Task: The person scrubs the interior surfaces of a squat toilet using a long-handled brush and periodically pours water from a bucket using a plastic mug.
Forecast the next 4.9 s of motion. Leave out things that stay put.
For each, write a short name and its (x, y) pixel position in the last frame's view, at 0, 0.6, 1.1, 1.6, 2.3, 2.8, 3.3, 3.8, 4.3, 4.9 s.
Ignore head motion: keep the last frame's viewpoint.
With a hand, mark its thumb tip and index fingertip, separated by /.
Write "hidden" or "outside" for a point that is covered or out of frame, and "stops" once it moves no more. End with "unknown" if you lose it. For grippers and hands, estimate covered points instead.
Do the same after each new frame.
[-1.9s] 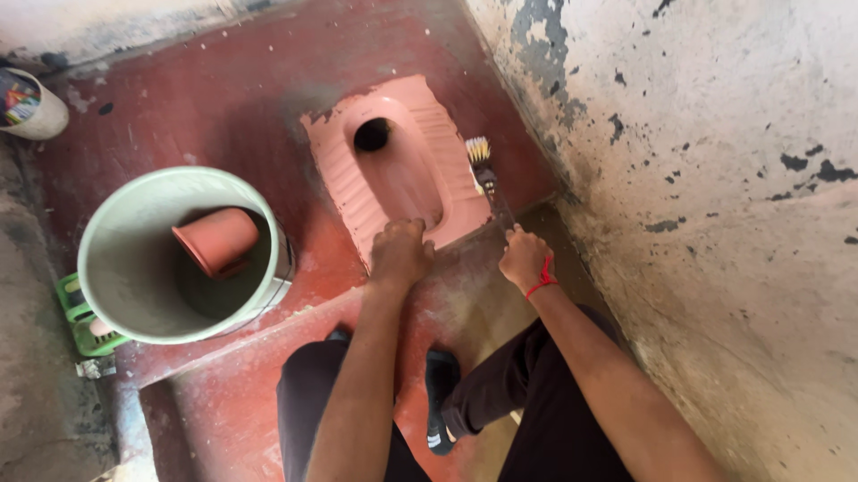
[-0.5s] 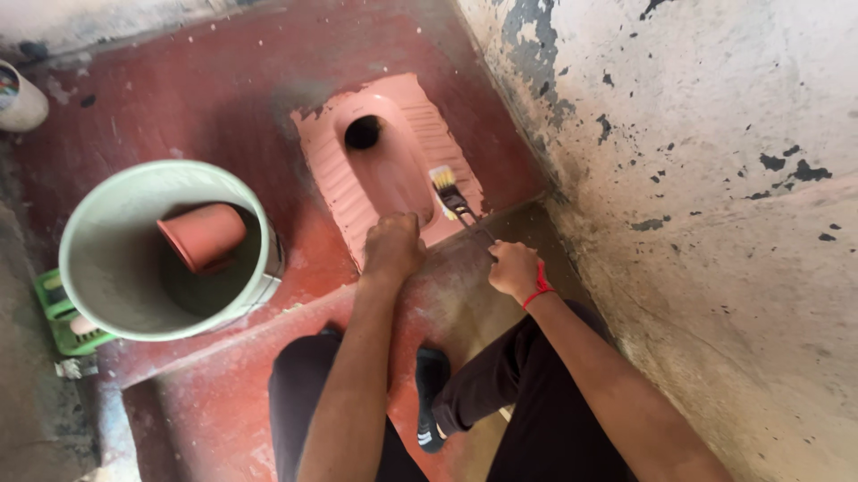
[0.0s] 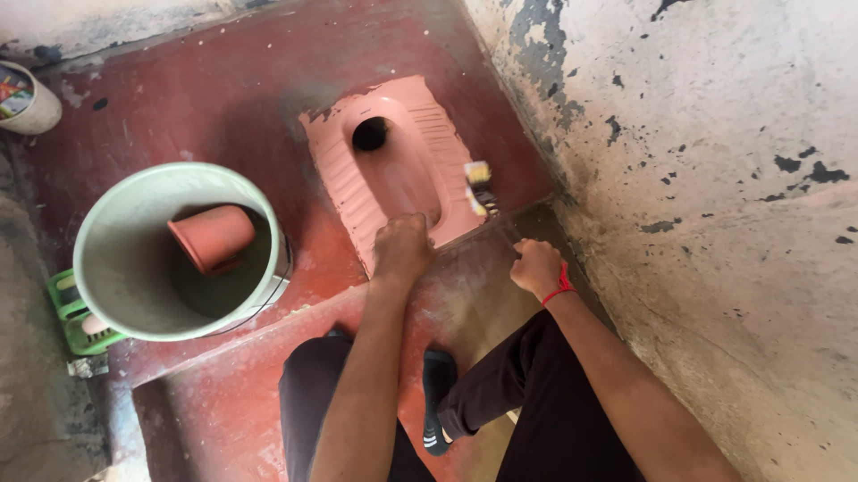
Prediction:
long-handled toilet brush with yellow and white bristles: (495, 214) (464, 209) (487, 180) (463, 173) (451, 147) (437, 136) (452, 135) (474, 160) (481, 207) (489, 214)
right hand: (515, 262)/(512, 246) (497, 263)/(495, 244) (497, 238)/(497, 223) (490, 229)/(490, 210) (477, 204)/(477, 186) (472, 191)/(471, 179) (477, 182)/(476, 173) (492, 212)/(494, 201) (508, 261)/(506, 244) (518, 251)/(522, 242)

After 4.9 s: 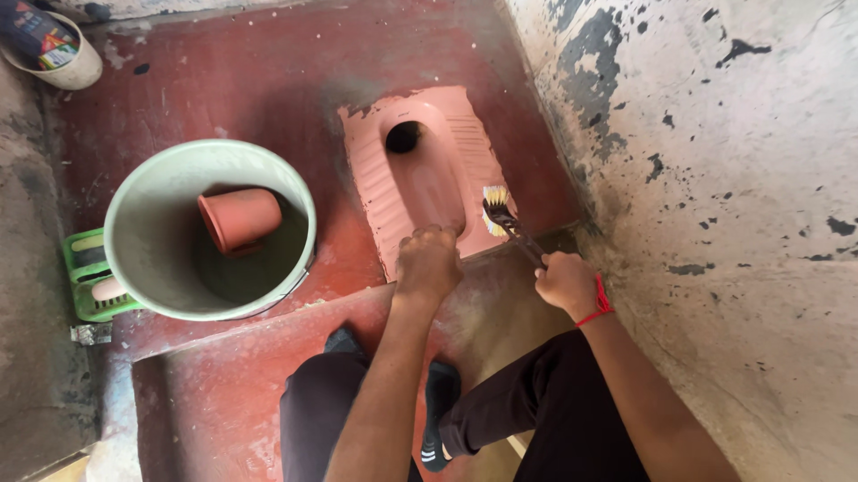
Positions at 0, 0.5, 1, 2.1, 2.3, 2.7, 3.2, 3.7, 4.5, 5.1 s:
long-handled toilet brush with yellow and white bristles: (515, 232) (481, 156) (484, 167) (492, 143) (475, 159) (495, 183) (502, 190) (493, 193) (501, 198) (506, 220)
left hand: (452, 254)/(454, 234) (458, 253)/(454, 246) (459, 251)/(454, 244) (463, 247)/(460, 240) (461, 248)/(460, 240) (461, 249)/(461, 241) (464, 251)/(457, 235) (461, 253)/(461, 229) (460, 252)/(456, 234) (477, 257)/(465, 250)
right hand: (539, 272)/(543, 263) (509, 203)/(508, 198) (516, 217)/(511, 206) (503, 197)/(505, 193) (506, 213)/(503, 206) (513, 235)/(514, 227) (519, 246)/(522, 225) (520, 248)/(524, 230) (523, 252)/(523, 235) (505, 273)/(511, 265)

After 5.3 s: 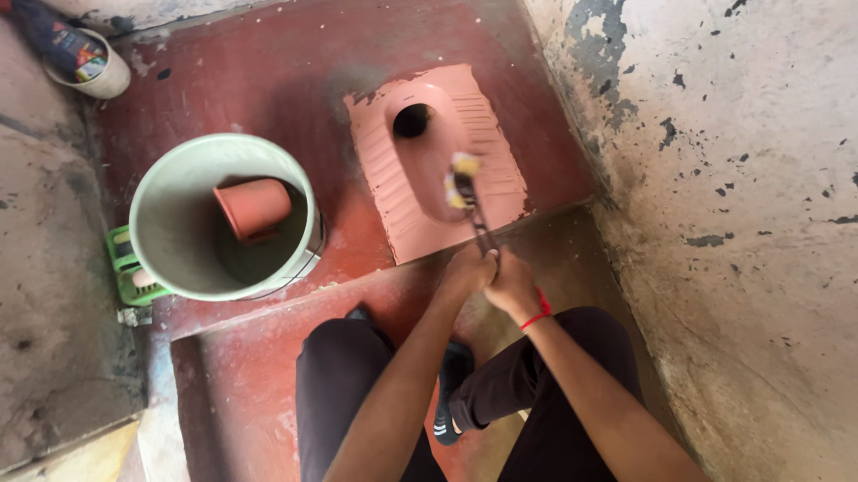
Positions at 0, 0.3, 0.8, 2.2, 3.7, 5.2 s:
long-handled toilet brush with yellow and white bristles: (475, 214) (406, 236) (381, 265) (367, 183) (426, 248) (395, 175)
left hand: (490, 251)/(481, 253) (446, 264)/(451, 273) (412, 339)/(378, 304) (389, 243)/(372, 231) (381, 262)/(377, 252) (387, 263)/(381, 248)
right hand: (486, 269)/(495, 260) (438, 295)/(437, 283) (465, 246)/(463, 240) (451, 255)/(455, 249) (461, 294)/(462, 280) (421, 216)/(425, 209)

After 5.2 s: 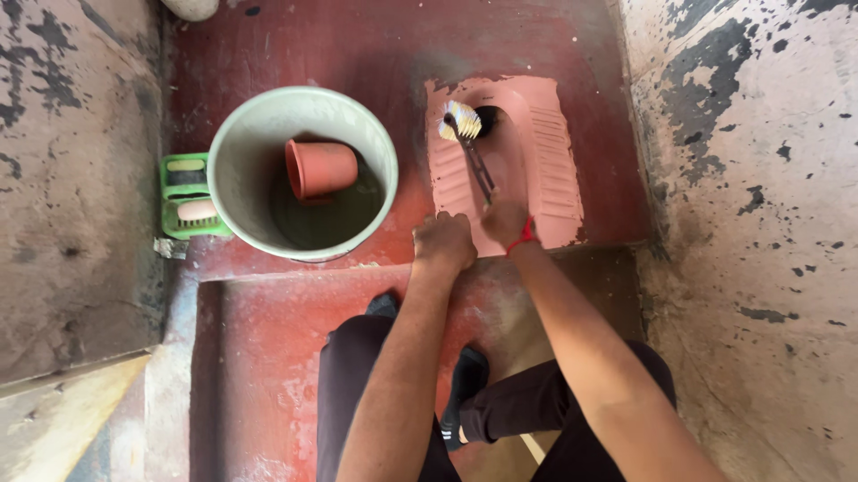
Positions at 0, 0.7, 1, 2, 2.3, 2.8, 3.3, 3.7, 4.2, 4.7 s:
long-handled toilet brush with yellow and white bristles: (473, 158) (482, 195) (481, 140) (495, 142) (492, 182) (498, 184) (493, 205) (494, 171) (495, 183) (497, 187)
right hand: (489, 206)/(493, 199) (507, 257)/(510, 247) (492, 189)/(496, 189) (501, 196)/(505, 194) (503, 231)/(508, 235) (509, 226)/(510, 237) (500, 264)/(503, 263) (504, 227)/(508, 236) (504, 237)/(505, 245) (506, 244)/(505, 252)

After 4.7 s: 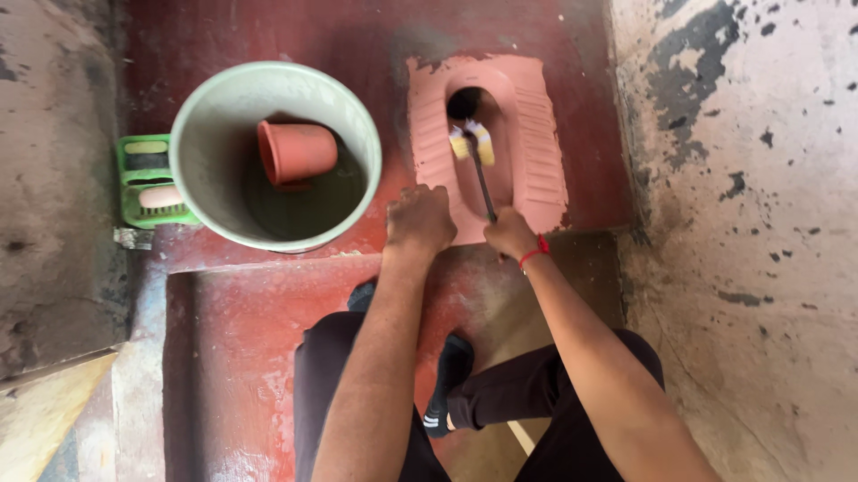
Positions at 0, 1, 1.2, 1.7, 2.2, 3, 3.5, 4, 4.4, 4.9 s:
long-handled toilet brush with yellow and white bristles: (480, 171) (496, 214) (493, 216) (493, 210) (491, 220) (486, 227) (483, 212) (486, 214) (484, 193) (486, 206)
right hand: (490, 231)/(489, 238) (508, 275)/(499, 268) (502, 280)/(498, 268) (502, 282)/(496, 272) (499, 287)/(496, 279) (493, 292)/(490, 283) (493, 287)/(488, 274) (488, 272)/(485, 268) (495, 263)/(490, 259) (494, 266)/(486, 255)

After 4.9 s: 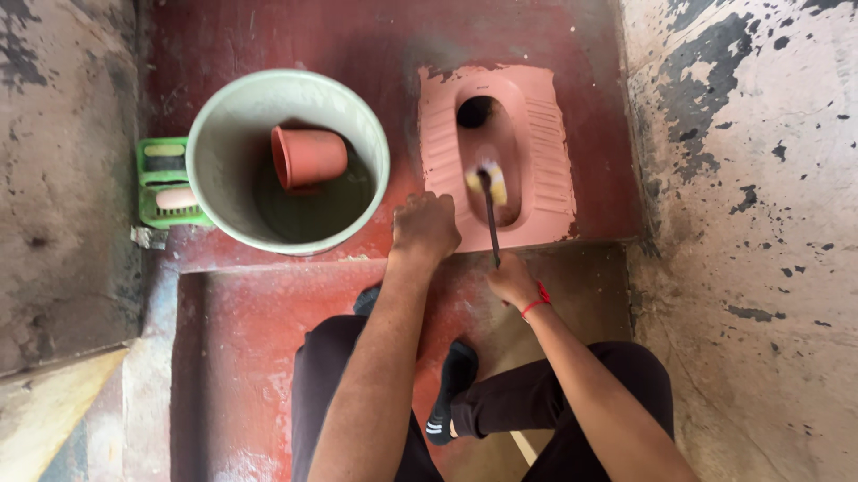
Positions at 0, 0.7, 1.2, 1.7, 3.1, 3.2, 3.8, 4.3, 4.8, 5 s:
long-handled toilet brush with yellow and white bristles: (491, 212) (493, 214) (489, 185) (483, 151) (490, 223) (492, 229) (482, 239) (459, 258) (470, 244) (474, 239)
right hand: (498, 272)/(490, 260) (501, 280)/(496, 266) (488, 238)/(483, 237) (479, 205)/(484, 219) (497, 273)/(497, 279) (496, 277)/(498, 284) (473, 298)/(494, 301) (478, 324)/(490, 288) (468, 303)/(480, 295) (481, 293)/(489, 292)

